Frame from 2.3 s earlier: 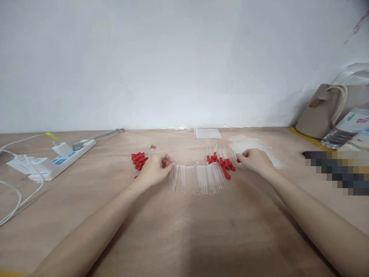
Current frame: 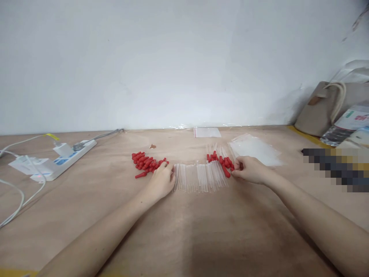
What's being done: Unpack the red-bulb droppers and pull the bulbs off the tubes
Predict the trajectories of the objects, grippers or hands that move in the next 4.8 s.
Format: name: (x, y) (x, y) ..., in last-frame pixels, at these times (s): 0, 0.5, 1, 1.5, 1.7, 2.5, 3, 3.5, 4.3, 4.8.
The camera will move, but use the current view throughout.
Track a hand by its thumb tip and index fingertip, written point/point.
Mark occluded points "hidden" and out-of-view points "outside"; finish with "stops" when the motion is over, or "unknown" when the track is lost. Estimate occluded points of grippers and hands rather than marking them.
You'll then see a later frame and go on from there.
red rubber bulb: hidden hidden (232, 161) (218, 157) (204, 171) (202, 176) (204, 175) (236, 152) (234, 166) hidden
clear dropper tube: hidden hidden (227, 152) (211, 149) (195, 168) (196, 176) (198, 175) (175, 161) (179, 177) hidden
left hand: (172, 174)/(174, 175) (181, 173)/(176, 170) (175, 165)/(170, 166) (175, 160)/(177, 150) (182, 168)/(192, 162) (194, 176)/(190, 178) (197, 173)/(186, 187) (173, 165)/(178, 163) (181, 169)/(179, 175) (173, 163)/(173, 166)
right hand: (235, 173)/(238, 172) (233, 162)/(237, 163) (230, 160)/(235, 168) (221, 159)/(223, 160) (210, 173)/(209, 174) (202, 176)/(203, 177) (210, 173)/(206, 176) (236, 154)/(233, 153) (233, 163)/(236, 165) (235, 165)/(236, 167)

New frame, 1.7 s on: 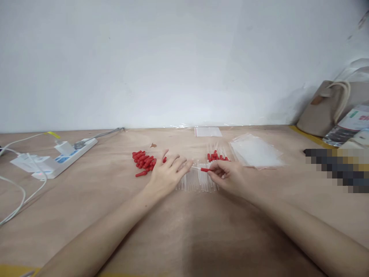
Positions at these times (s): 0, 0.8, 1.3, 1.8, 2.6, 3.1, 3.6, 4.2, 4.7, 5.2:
red rubber bulb: (205, 170) (202, 175) (205, 174) (237, 152) (235, 166) hidden hidden hidden hidden hidden
clear dropper tube: (195, 168) (197, 175) (198, 175) (175, 161) (180, 176) hidden hidden hidden hidden hidden
red rubber bulb: hidden hidden hidden hidden hidden (232, 163) (225, 152) (205, 175) (204, 176) (234, 152)
clear dropper tube: hidden hidden hidden hidden hidden (226, 153) (216, 143) (198, 174) (199, 176) (177, 159)
left hand: (183, 167)/(193, 161) (195, 175)/(191, 177) (198, 172)/(187, 186) (174, 164)/(179, 162) (181, 169)/(180, 174) (173, 162)/(174, 165) (176, 161)/(178, 152) (190, 175)/(196, 172) (197, 176)/(192, 179) (176, 161)/(180, 163)
right hand: (211, 172)/(210, 174) (202, 175)/(204, 177) (211, 172)/(207, 176) (237, 154)/(234, 153) (234, 163)/(237, 165) (236, 165)/(237, 167) (229, 157)/(230, 157) (203, 177)/(203, 174) (207, 174)/(210, 179) (232, 155)/(230, 154)

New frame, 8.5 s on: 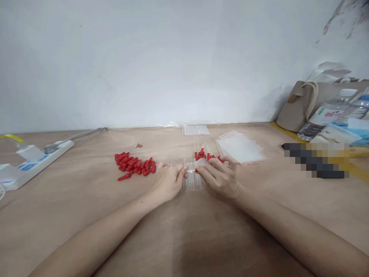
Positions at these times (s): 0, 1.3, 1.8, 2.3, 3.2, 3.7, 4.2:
red rubber bulb: (197, 170) (221, 158) hidden hidden hidden hidden hidden
clear dropper tube: (190, 171) (177, 177) hidden hidden hidden hidden hidden
red rubber bulb: hidden hidden (209, 156) (217, 150) (196, 176) (195, 170) (219, 148)
clear dropper tube: hidden hidden (205, 148) (209, 142) (191, 174) (189, 170) (172, 159)
left hand: (188, 167)/(186, 180) (186, 196)/(188, 170) (174, 197)/(183, 169) (176, 170)/(181, 153) (184, 172)/(187, 173) (186, 168)/(180, 180) (169, 158)/(171, 163)
right hand: (201, 169)/(201, 172) (221, 152)/(223, 156) (206, 157)/(214, 161) (219, 151)/(220, 156) (193, 176)/(198, 179) (200, 167)/(197, 169) (216, 150)/(215, 149)

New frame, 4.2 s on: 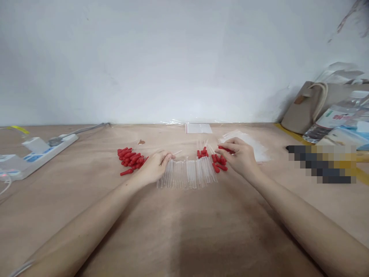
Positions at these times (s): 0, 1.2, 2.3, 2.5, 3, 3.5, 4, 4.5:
red rubber bulb: (223, 147) (219, 159) hidden hidden hidden hidden hidden hidden
clear dropper tube: (174, 156) (176, 174) hidden hidden hidden hidden hidden hidden
red rubber bulb: hidden hidden (221, 156) (223, 150) (194, 170) (192, 168) (197, 166) (222, 150)
clear dropper tube: hidden hidden (217, 146) (219, 133) (188, 169) (187, 168) (190, 166) (178, 160)
left hand: (171, 156)/(173, 160) (182, 194)/(190, 171) (180, 186)/(189, 170) (179, 181)/(188, 165) (185, 169)/(191, 167) (185, 167)/(186, 167) (187, 163)/(181, 173) (173, 165)/(181, 159)
right hand: (219, 149)/(218, 148) (220, 157)/(223, 161) (220, 152)/(222, 156) (222, 146)/(223, 151) (192, 173)/(192, 171) (191, 169)/(198, 172) (205, 165)/(199, 167) (223, 155)/(221, 151)

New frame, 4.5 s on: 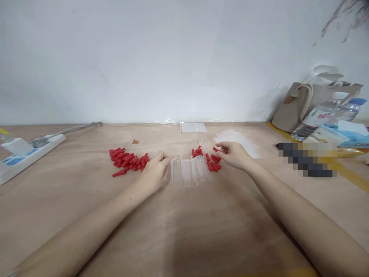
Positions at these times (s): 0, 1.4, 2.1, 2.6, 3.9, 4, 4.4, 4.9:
red rubber bulb: hidden (203, 146) (194, 173) (193, 171) (193, 173) (193, 171) (195, 171) (203, 164)
clear dropper tube: hidden (203, 136) (188, 172) (188, 170) (188, 173) (188, 171) (189, 171) (186, 168)
left hand: (167, 165)/(175, 159) (176, 179)/(182, 164) (183, 170)/(189, 170) (186, 169)/(185, 168) (186, 170)/(182, 173) (186, 169)/(180, 174) (187, 166)/(180, 182) (183, 163)/(175, 180)
right hand: (217, 153)/(215, 150) (204, 144)/(206, 148) (196, 176)/(202, 177) (191, 172)/(196, 175) (191, 175)/(199, 179) (191, 173)/(198, 176) (201, 167)/(198, 172) (209, 161)/(205, 166)

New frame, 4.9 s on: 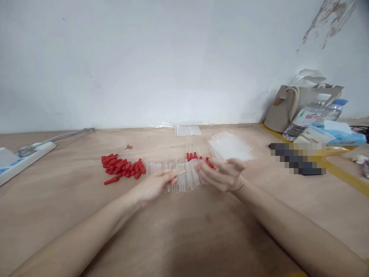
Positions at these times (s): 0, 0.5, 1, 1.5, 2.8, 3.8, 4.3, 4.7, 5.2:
red rubber bulb: (197, 168) (214, 148) (211, 153) (213, 158) hidden hidden hidden hidden hidden
clear dropper tube: (180, 173) (174, 165) (172, 176) hidden hidden hidden hidden hidden hidden
red rubber bulb: hidden (196, 155) (196, 155) (196, 155) (195, 175) (188, 175) (196, 166) (219, 146) (214, 153)
clear dropper tube: hidden (194, 146) (194, 146) (194, 146) (189, 172) (183, 175) (179, 168) (162, 158) (167, 176)
left hand: (177, 168)/(170, 186) (168, 171)/(175, 168) (182, 186)/(182, 175) (182, 198)/(188, 174) (179, 173)/(189, 167) (181, 172)/(177, 182) (174, 166)/(172, 178) (155, 165)/(162, 158) (168, 178)/(169, 178)
right hand: (203, 165)/(200, 170) (216, 152)/(216, 146) (213, 155)/(216, 155) (213, 150)/(214, 155) (197, 177)/(200, 178) (192, 173)/(190, 176) (201, 165)/(196, 168) (219, 148)/(220, 143) (216, 152)/(215, 154)

